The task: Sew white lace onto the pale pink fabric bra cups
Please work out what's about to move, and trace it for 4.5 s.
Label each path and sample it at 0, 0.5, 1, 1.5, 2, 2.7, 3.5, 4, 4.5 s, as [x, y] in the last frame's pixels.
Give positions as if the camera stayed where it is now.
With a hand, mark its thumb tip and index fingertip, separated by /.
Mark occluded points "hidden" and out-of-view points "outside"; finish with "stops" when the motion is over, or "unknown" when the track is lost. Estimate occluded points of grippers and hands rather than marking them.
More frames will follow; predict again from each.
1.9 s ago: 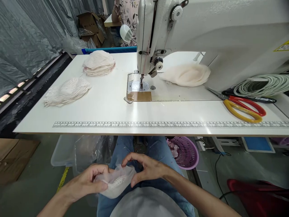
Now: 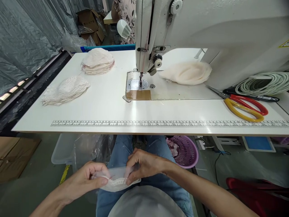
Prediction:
pale pink bra cup with white lace: [116, 180] [117, 183] [120, 180] [119, 181] [123, 180] [123, 179] [122, 183] [118, 180] [121, 180]
left hand: [109, 175]/[106, 185] [116, 176]/[116, 186] [115, 172]/[116, 181] [116, 170]/[116, 182] [114, 173]/[113, 186] [116, 185]/[120, 184] [120, 185]/[119, 194] [117, 179]/[118, 183] [109, 178]/[106, 187]
right hand: [127, 189]/[125, 182] [131, 192]/[128, 183] [133, 179]/[130, 180] [131, 182]/[129, 178] [133, 184]/[131, 181] [132, 184]/[133, 181] [132, 183]/[131, 182] [133, 193]/[131, 176] [138, 166]/[131, 167]

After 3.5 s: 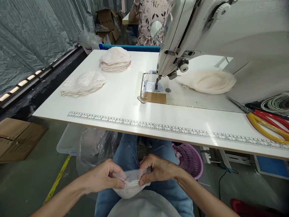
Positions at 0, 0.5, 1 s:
left hand: [130, 185]/[127, 194] [126, 179]/[125, 183] [118, 176]/[113, 184]
right hand: [141, 185]/[138, 184] [143, 196]/[138, 178] [149, 169]/[139, 169]

